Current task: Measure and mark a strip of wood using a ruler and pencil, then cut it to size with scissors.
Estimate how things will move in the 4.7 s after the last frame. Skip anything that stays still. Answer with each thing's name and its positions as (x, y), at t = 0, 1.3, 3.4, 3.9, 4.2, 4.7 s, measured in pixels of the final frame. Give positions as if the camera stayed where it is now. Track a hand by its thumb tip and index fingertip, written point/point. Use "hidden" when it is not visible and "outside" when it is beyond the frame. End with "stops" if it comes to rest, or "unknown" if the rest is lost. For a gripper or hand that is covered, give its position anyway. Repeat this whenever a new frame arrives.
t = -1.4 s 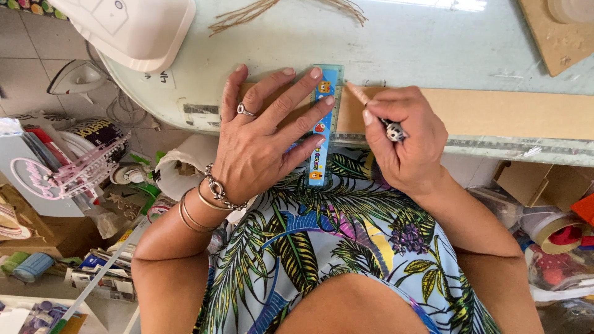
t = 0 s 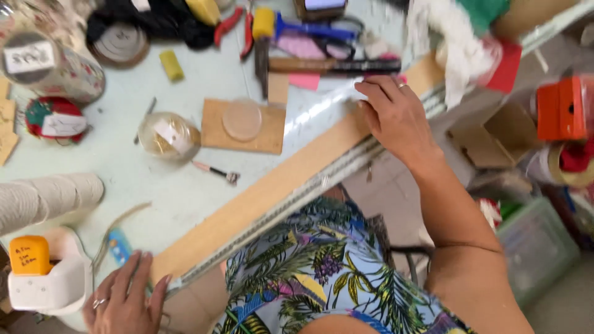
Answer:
long tan wood strip: (292, 174) (294, 195) (268, 195) (269, 267) (201, 238) (67, 182)
pink-handled scissors: (394, 80) (394, 80) (362, 86) (379, 97) (418, 44) (334, 126)
left hand: (167, 270)/(146, 252) (186, 288)/(165, 269) (199, 273)/(190, 260) outside unknown
right hand: (364, 97)/(359, 84) (359, 15)/outside (357, 103)/(360, 79) (392, 95)/(384, 86) (414, 47)/(422, 48) (335, 140)/(326, 126)

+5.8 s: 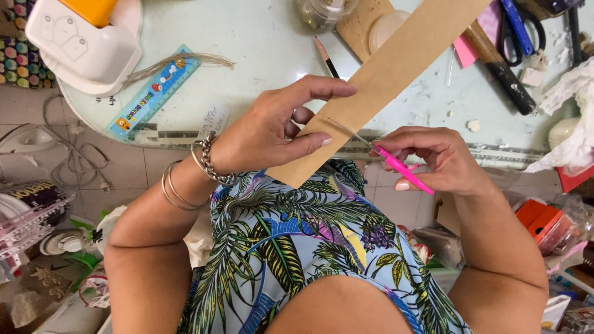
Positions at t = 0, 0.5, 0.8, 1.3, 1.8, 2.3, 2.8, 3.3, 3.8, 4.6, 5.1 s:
long tan wood strip: (394, 67) (399, 70) (400, 69) (399, 71) (400, 72) (402, 71) (402, 69) (402, 69) (405, 69) (406, 71) (398, 76)
left hand: (324, 137)/(349, 95) (321, 141)/(345, 100) (323, 143)/(346, 100) (324, 146)/(346, 101) (326, 149)/(346, 104) (324, 147)/(347, 107) stops

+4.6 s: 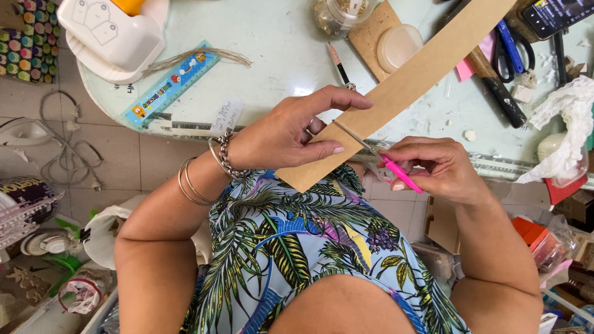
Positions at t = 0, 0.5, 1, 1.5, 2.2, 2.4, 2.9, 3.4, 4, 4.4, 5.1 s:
long tan wood strip: (420, 71) (412, 75) (395, 60) (371, 65) (351, 77) (352, 87) (388, 77) (363, 94) (401, 89) (406, 70) (377, 70)
pink-handled scissors: (381, 156) (380, 155) (398, 152) (431, 114) (442, 116) stops
short tan rectangular piece: hidden hidden (309, 148) (319, 139) (371, 150) (382, 144) (370, 118) (373, 117) (379, 116) (379, 115) (362, 120)
left hand: (342, 143)/(365, 107) (340, 143)/(364, 104) (330, 133)/(350, 86) (331, 120)/(347, 74) (323, 100)/(321, 80) (327, 115)/(325, 86) (350, 152)/(354, 131) (350, 135)/(351, 127) (351, 116)/(354, 114) (351, 124)/(354, 123) (336, 137)/(345, 116)
right hand: (392, 192)/(383, 156) (392, 192)/(382, 156) (406, 175)/(398, 149) (450, 130)/(450, 123) (370, 168)/(379, 171) (378, 162)/(385, 165) (374, 132)/(374, 126) (365, 137)/(379, 132) (372, 124)/(382, 129) (375, 125)/(384, 128) (370, 132)/(374, 125)

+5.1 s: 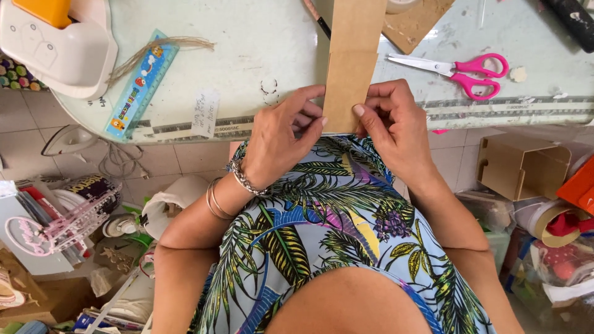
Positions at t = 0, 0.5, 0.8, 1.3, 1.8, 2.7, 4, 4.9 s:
pencil with animal topper: (318, 19) (318, 19) (318, 19) (318, 19) (395, 56) hidden (358, 79) (367, 71)
long tan wood strip: (358, 23) (358, 24) (355, 29) (344, 30) (328, 62) (330, 73) (325, 71) (329, 63)
short tan rectangular piece: (348, 92) (348, 91) (340, 101) (323, 108) (313, 109) (369, 146) (325, 100) (325, 94)
left hand: (319, 118)/(325, 92) (317, 118)/(324, 89) (315, 107)/(318, 103) (303, 109)/(305, 107) (298, 103)/(299, 104) (302, 111)/(301, 103) (313, 109)/(314, 96) (311, 127)/(312, 119)
right hand: (361, 105)/(366, 94) (357, 108)/(369, 76) (346, 119)/(359, 88) (351, 68)/(370, 45) (402, 57)/(412, 61) (396, 186)/(397, 165) (335, 75)/(351, 75) (331, 77)/(358, 75)

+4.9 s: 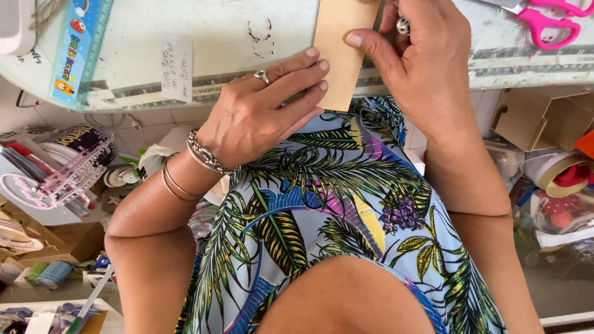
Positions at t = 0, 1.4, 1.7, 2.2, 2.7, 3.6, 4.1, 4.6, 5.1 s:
pencil with animal topper: (404, 24) (450, 16) outside outside outside outside (476, 7) (414, 66) (426, 99)
long tan wood strip: (349, 9) outside outside outside outside outside outside outside outside
short tan rectangular piece: (341, 56) (352, 60) (350, 61) (347, 63) (347, 58) (345, 61) (345, 61) (352, 102) (354, 136)
left hand: (319, 101)/(322, 91) (343, 113)/(351, 87) (326, 100)/(344, 90) (324, 104)/(339, 92) (328, 99)/(339, 92) (324, 98)/(338, 93) (318, 102)/(337, 92) (341, 144)/(345, 140) (346, 172)/(344, 177)
right hand: (350, 29)/(389, 28) (404, 19)/outside outside outside outside outside (461, 11)/(488, 3) (372, 85)/(403, 44) (373, 117)/(389, 82)

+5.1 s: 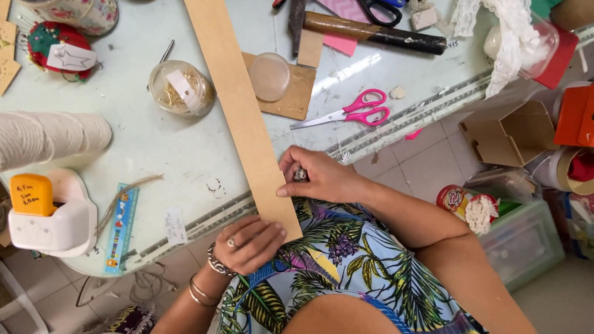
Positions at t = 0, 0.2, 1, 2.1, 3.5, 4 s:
pencil with animal topper: (300, 173) (298, 183) (279, 122) (282, 133) stops
long tan wood strip: (230, 83) (227, 94) (258, 193) (258, 205) stops
short tan rectangular piece: (276, 208) (274, 213) (254, 145) (250, 159) stops
left hand: (282, 231)/(284, 235) (241, 208)/(245, 205) (251, 206)/(244, 191) (242, 186)/(244, 178) (245, 188)/(245, 179) (251, 192)/(233, 166)
right hand: (277, 193)/(282, 172) (278, 197)/(280, 182) (254, 127)/(256, 106) (254, 142)/(265, 135) (250, 145)/(249, 131) (254, 144)/(252, 131)

